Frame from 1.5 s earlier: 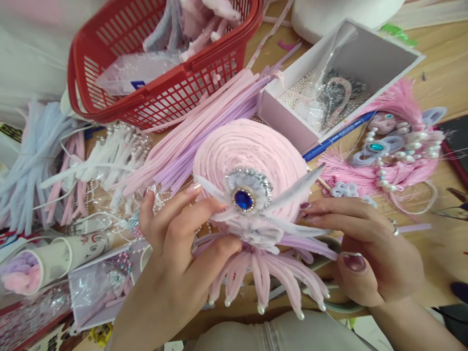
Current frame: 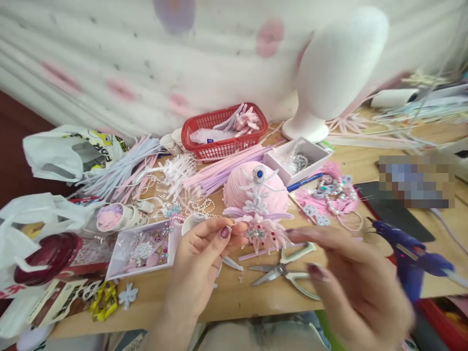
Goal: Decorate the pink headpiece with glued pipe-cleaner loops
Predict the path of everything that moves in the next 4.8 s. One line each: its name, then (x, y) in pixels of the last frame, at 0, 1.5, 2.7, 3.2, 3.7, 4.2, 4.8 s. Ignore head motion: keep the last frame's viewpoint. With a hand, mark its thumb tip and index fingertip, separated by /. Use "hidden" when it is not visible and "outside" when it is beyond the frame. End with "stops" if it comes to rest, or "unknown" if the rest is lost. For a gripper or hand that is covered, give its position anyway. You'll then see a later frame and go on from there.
left hand: (237, 230)/(232, 224) (194, 288)/(203, 270) (233, 214)/(236, 213) (230, 219)/(235, 215) (229, 221)/(234, 217) (228, 222)/(235, 217) (222, 217)/(228, 211)

